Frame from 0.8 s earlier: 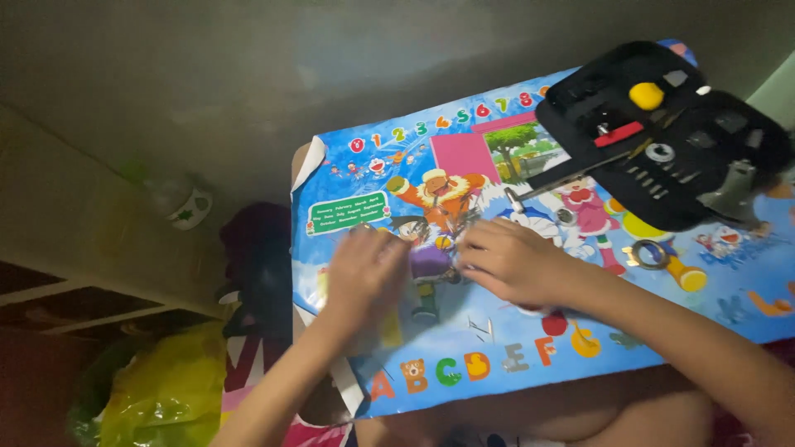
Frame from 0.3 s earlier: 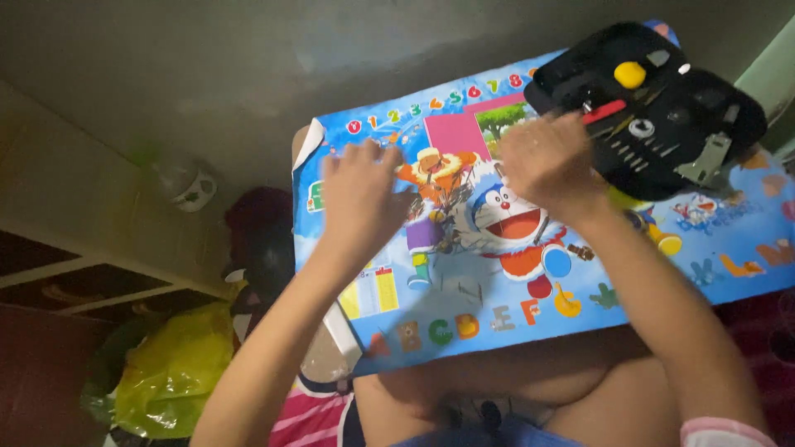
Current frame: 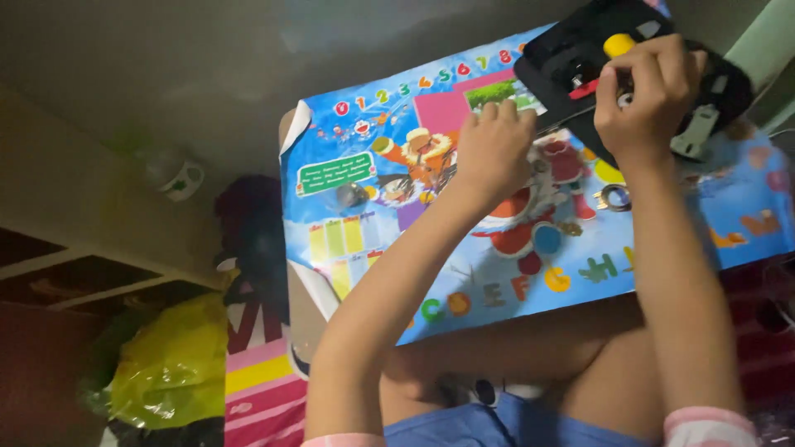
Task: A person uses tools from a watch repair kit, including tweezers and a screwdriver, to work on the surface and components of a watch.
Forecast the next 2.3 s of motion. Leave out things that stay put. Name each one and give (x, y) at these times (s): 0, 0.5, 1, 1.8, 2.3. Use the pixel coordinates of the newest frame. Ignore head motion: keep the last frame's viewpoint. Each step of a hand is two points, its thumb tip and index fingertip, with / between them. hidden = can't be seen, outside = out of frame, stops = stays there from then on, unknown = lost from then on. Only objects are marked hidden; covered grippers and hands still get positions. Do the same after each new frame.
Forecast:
left hand: (519, 154)/(525, 125) (578, 160)/(618, 108) (528, 166)/(549, 152) (451, 52)/(442, 33) (279, 38)/(278, 54)
right hand: (610, 66)/(616, 71) outside/(794, 69) (637, 76)/(622, 95) outside (774, 56)/(773, 59)

